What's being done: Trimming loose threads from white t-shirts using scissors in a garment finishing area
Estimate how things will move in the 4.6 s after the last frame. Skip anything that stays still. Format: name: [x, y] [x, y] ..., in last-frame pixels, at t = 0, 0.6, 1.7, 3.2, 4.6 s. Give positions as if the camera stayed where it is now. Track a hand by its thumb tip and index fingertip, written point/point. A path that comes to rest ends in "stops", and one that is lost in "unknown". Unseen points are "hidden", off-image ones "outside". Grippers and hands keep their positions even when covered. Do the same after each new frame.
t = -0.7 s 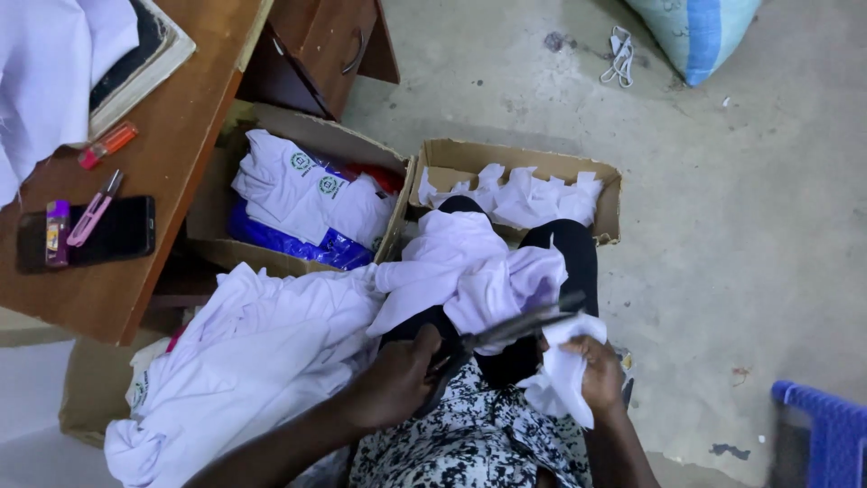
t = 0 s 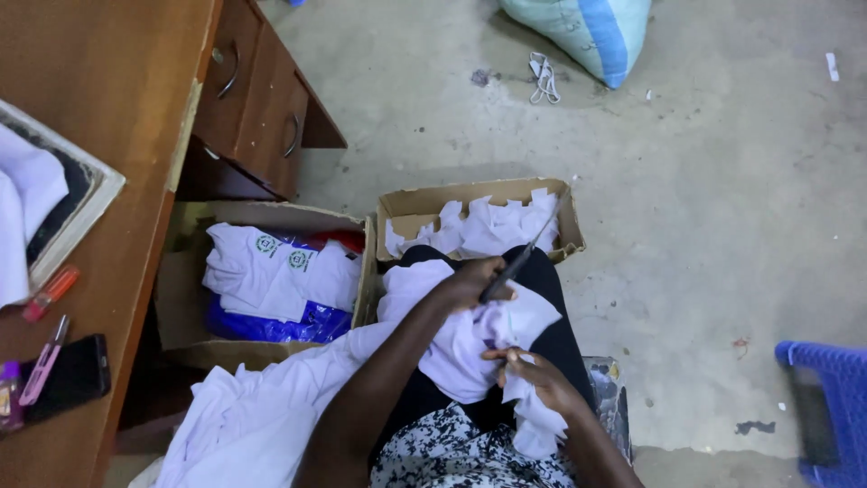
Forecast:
large black-handled scissors: [512, 268] [490, 309] [458, 415] [455, 424] [447, 431]
white t-shirt with green logo: [461, 325] [409, 315] [443, 325] [409, 331] [401, 341]
white backing fabric scrap: [534, 411] [506, 375] [571, 355] [525, 385] [512, 398]
left hand: [512, 293]/[507, 279] [495, 363]/[470, 337] [418, 465]/[416, 440] [430, 475]/[422, 422] [422, 479]/[412, 448]
right hand: [511, 355]/[495, 359] [497, 364]/[491, 352] [549, 369]/[546, 362] [506, 420]/[499, 411] [487, 432]/[488, 420]

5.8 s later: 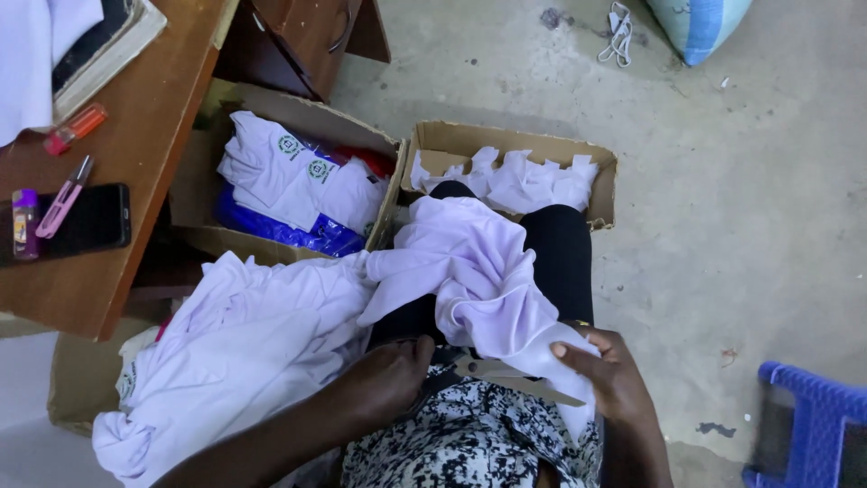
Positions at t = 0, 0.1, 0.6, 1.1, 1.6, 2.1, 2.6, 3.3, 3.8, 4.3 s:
large black-handled scissors: [474, 370] [457, 365] [471, 373] [479, 377] [482, 380] [501, 343] [526, 305] [530, 300] [517, 259] [492, 234]
white t-shirt with green logo: [467, 274] [471, 272] [463, 274] [462, 277] [462, 280] [465, 265] [477, 264] [480, 268] [510, 290] [499, 276]
white backing fabric scrap: [569, 373] [583, 371] [564, 386] [558, 395] [542, 403] [546, 378] [589, 331] [582, 341] [603, 271] [555, 214]
left hand: [415, 380]/[417, 365] [410, 399]/[409, 370] [426, 414]/[422, 384] [428, 413]/[428, 380] [433, 416]/[433, 382] [461, 380]/[460, 343] [501, 336]/[492, 326] [514, 339]/[498, 330] [529, 297]/[519, 280] [513, 269]/[512, 266]
right hand: [560, 353]/[551, 353] [585, 348]/[573, 343] [560, 365]/[550, 351] [550, 379]/[554, 382] [538, 396]/[541, 401] [543, 376]/[546, 369] [582, 329]/[569, 308] [550, 318]/[562, 330] [623, 237]/[607, 237] [586, 196]/[565, 217]

